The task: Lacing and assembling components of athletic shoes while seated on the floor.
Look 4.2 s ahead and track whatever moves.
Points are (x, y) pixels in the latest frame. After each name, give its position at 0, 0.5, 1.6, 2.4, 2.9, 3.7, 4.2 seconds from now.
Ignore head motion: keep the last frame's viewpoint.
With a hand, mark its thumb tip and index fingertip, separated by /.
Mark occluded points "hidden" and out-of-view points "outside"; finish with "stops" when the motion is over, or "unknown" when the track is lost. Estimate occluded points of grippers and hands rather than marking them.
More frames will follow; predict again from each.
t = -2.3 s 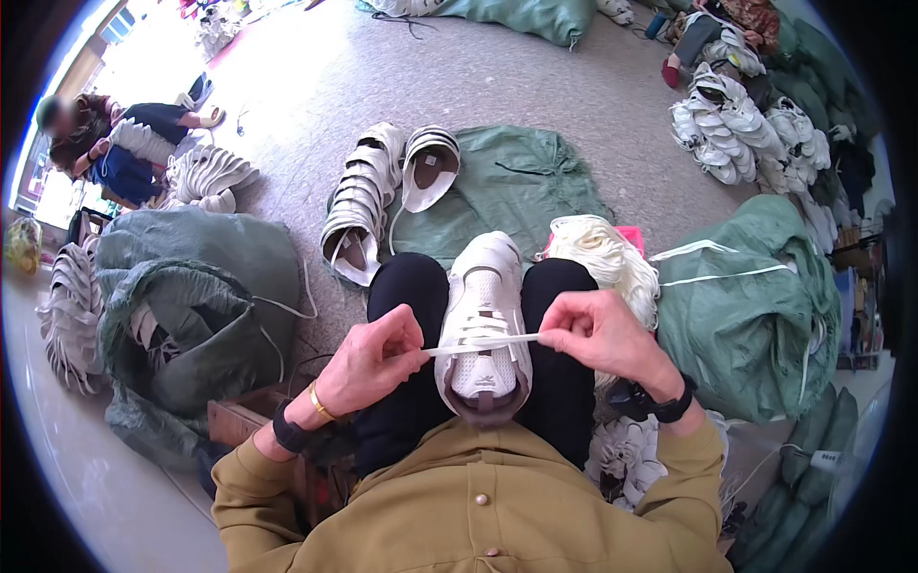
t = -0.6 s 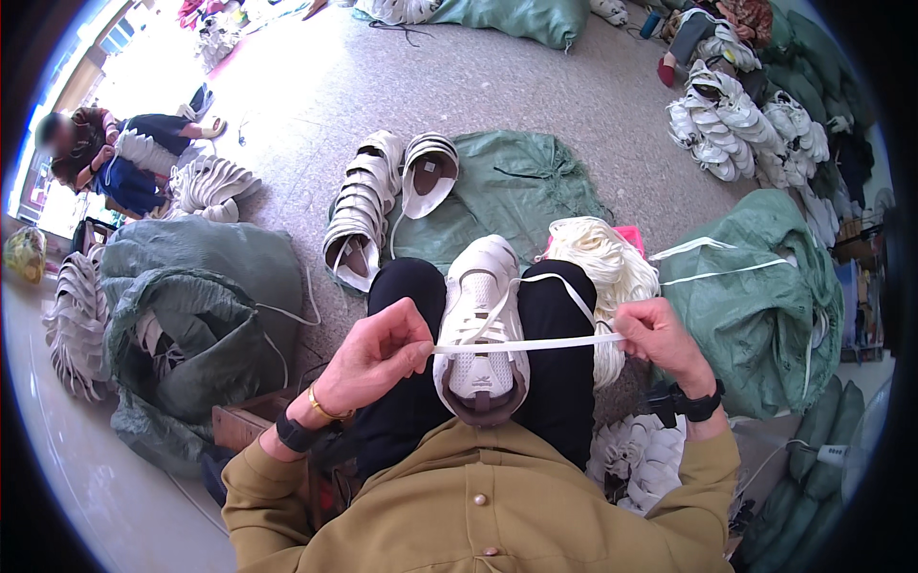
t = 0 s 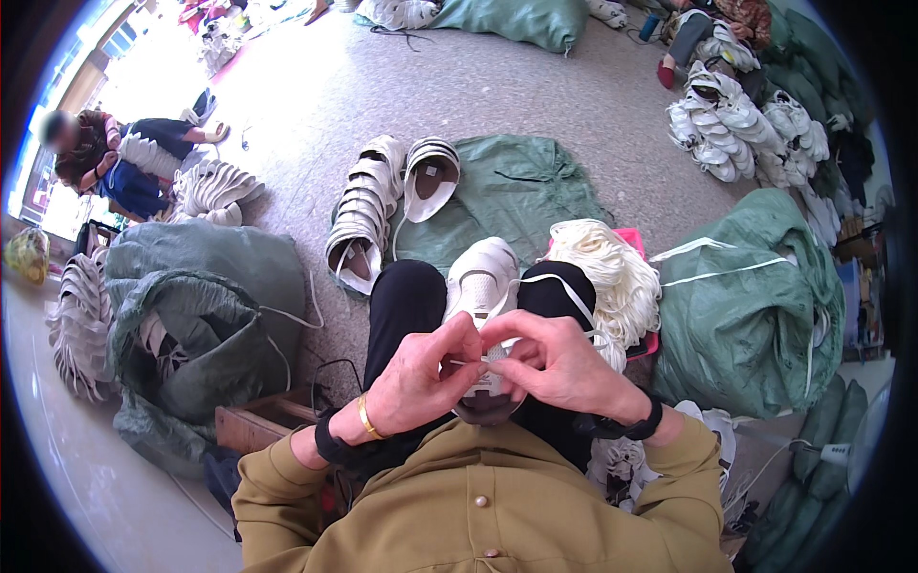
white sneaker upper: (483, 308) (473, 326) (470, 325) (474, 328) stops
flat white shoelace: (495, 318) (485, 324) (484, 326) (484, 326) (482, 326) (472, 335) (466, 339)
left hand: (481, 368)/(471, 356) (470, 392)/(457, 373) (479, 400)/(471, 397) (462, 354)/(457, 346) (462, 353)/(457, 345) (287, 267)/(286, 272) (173, 268)/(171, 272)
right hand: (494, 368)/(482, 341) (504, 358)/(512, 353) (498, 350)/(502, 352) (490, 351)/(490, 357) (490, 351)/(494, 350) (508, 334)/(511, 332) (503, 333)/(493, 317)

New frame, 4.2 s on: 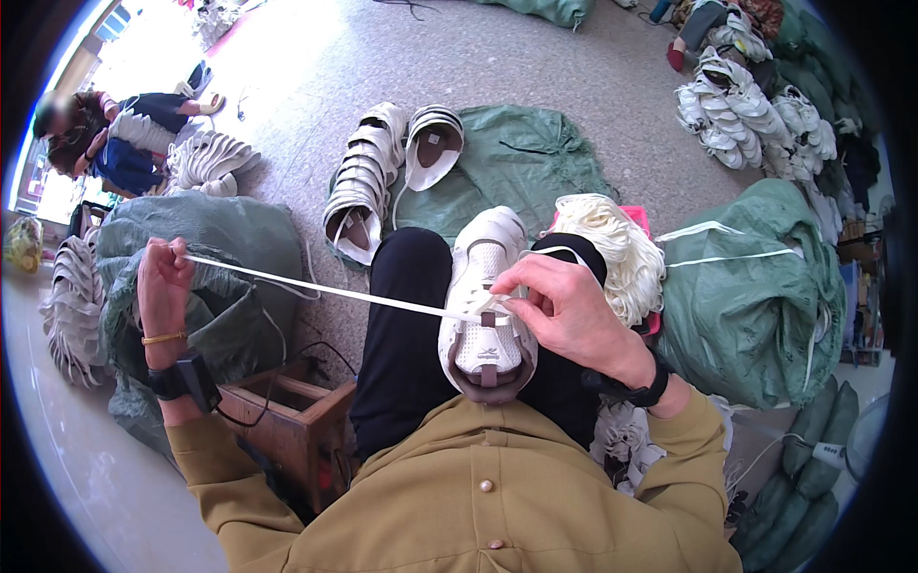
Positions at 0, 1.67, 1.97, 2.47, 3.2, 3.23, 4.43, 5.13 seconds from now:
flat white shoelace: (473, 312) (487, 310) (476, 290) (469, 315) (484, 307) (484, 306) stops
left hand: (165, 241)/(163, 246) (433, 291)/(419, 288) (358, 237)/(345, 245) (363, 265)/(351, 255) (462, 335)/(454, 328) (464, 334)/(455, 327) (469, 325)/(467, 319) (469, 321)/(472, 317)
right hand: (513, 307)/(503, 290) (566, 323)/(561, 325) (612, 316)/(604, 313) (509, 331)/(509, 325) (498, 401)/(504, 366) (498, 398)/(504, 366) (504, 371)/(508, 361) (507, 329)/(507, 320)

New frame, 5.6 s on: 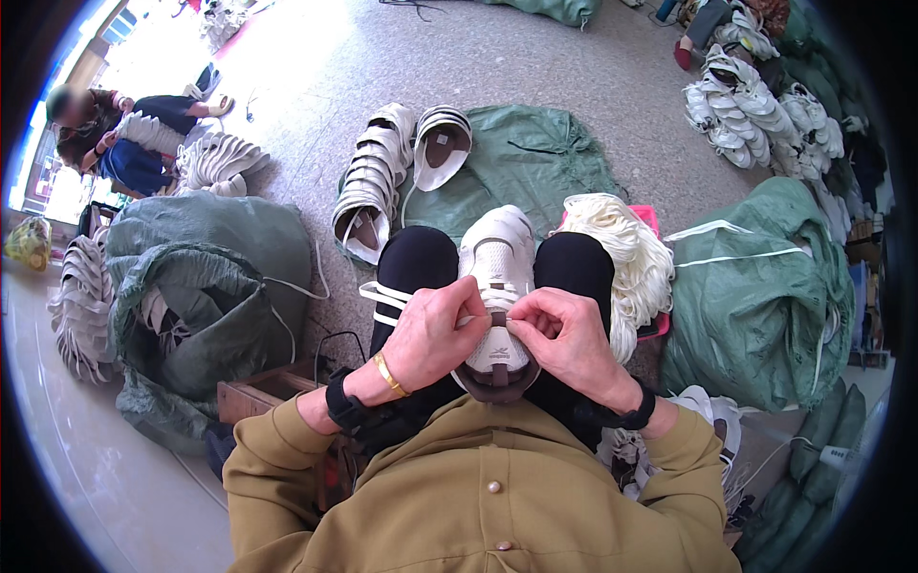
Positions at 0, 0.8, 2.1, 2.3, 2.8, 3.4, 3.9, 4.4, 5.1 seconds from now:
flat white shoelace: (496, 298) (498, 307) (495, 317) (496, 315) (496, 311) stops
left hand: (482, 316)/(473, 311) (451, 294)/(450, 282) (395, 322)/(385, 314) (349, 298)/(341, 294) (237, 250)/(231, 248) (213, 249)/(205, 247) (240, 150)/(240, 154) (430, 339)/(417, 339) (437, 322)/(430, 320)
right hand: (513, 324)/(517, 317) (751, 280)/(746, 270) (611, 329)/(610, 323) (653, 320)/(651, 314) (713, 308)/(709, 302) (714, 302)/(712, 306) (688, 211)/(682, 217) (560, 295)/(561, 300) (541, 322)/(541, 312)

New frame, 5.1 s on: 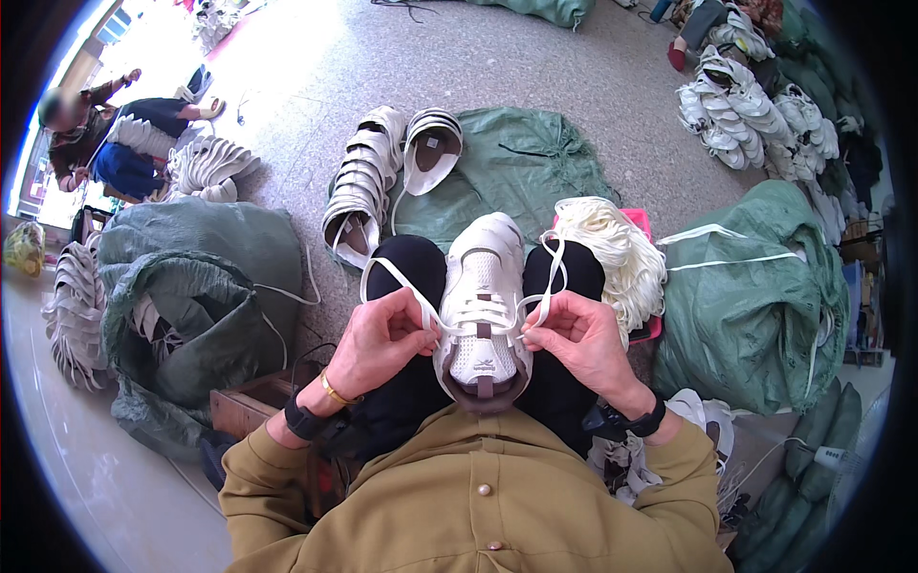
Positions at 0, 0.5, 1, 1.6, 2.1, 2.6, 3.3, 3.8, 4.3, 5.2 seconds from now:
right hand: (529, 331)/(529, 322) (523, 334)/(527, 326) (526, 345)/(516, 330) (519, 348)/(508, 334) (532, 343)/(545, 328) (523, 358)/(523, 336) (534, 355)/(532, 332) (537, 351)/(537, 333) (533, 354)/(525, 338) (532, 353)/(520, 339)

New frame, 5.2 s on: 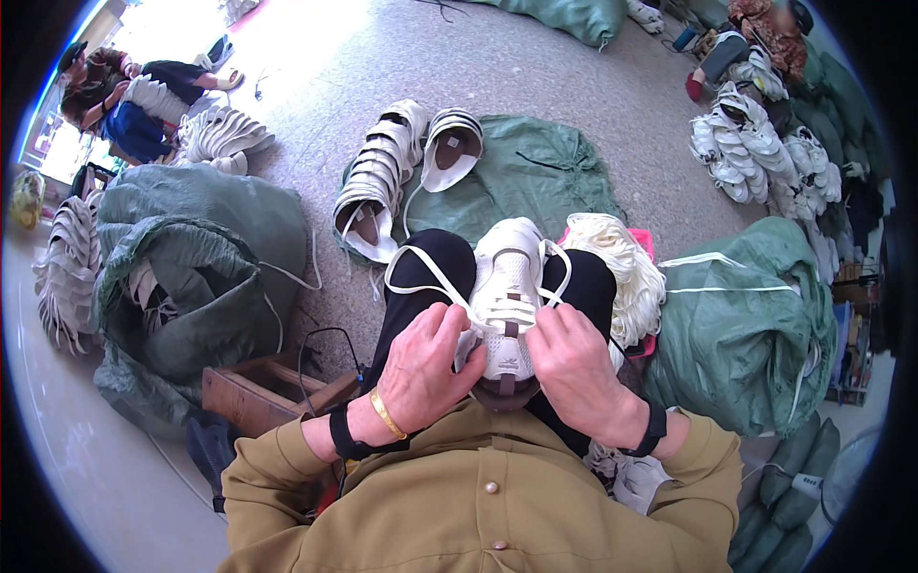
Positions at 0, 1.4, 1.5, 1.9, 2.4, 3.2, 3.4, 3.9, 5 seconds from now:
flat white shoelace: (508, 311) (507, 321) (496, 326) (502, 316) (502, 310) (522, 314) (522, 306) (505, 302) (505, 334)
left hand: (478, 348)/(463, 329) (466, 336)/(457, 327) (459, 336)/(448, 325) (470, 335)/(455, 331) (490, 325)/(470, 330) (519, 346)/(514, 342) (530, 349)/(526, 337) (506, 346)/(515, 342) (398, 380)/(393, 383)
right hand: (547, 355)/(539, 340) (540, 330)/(547, 335) (525, 346)/(536, 350) (527, 322)/(536, 318) (522, 328)/(526, 322) (548, 312)/(552, 314) (546, 309)/(548, 314) (525, 312)/(529, 306) (532, 303)/(532, 302)

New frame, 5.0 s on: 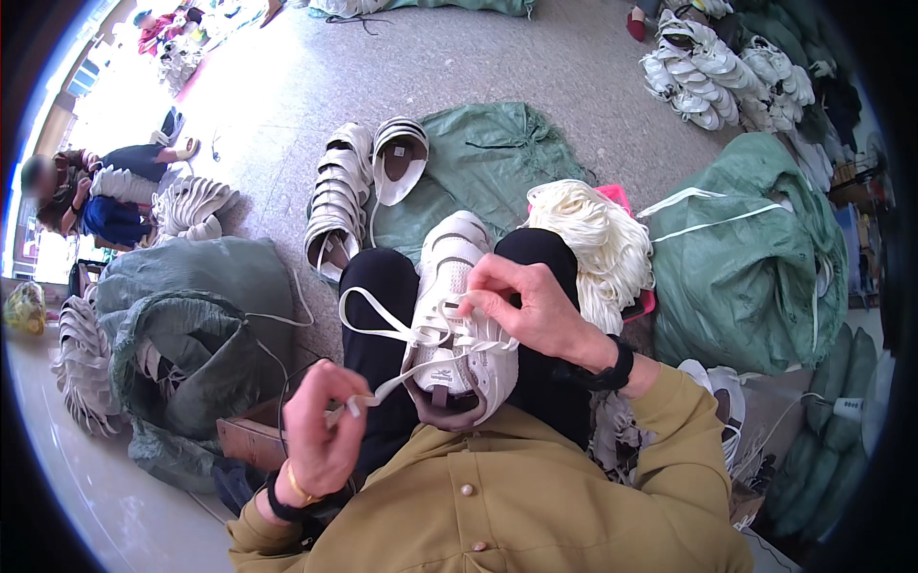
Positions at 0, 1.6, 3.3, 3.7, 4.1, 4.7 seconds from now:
left hand: (352, 400)/(346, 404) (442, 368)/(423, 371) (376, 361)/(366, 368) (353, 346)/(345, 355) (342, 350)/(335, 359) (247, 351)/(239, 366)
right hand: (474, 298)/(475, 296) (498, 351)/(500, 326) (534, 305)/(531, 317) (536, 314)/(536, 310) (491, 349)/(519, 316) (499, 332)/(504, 301)

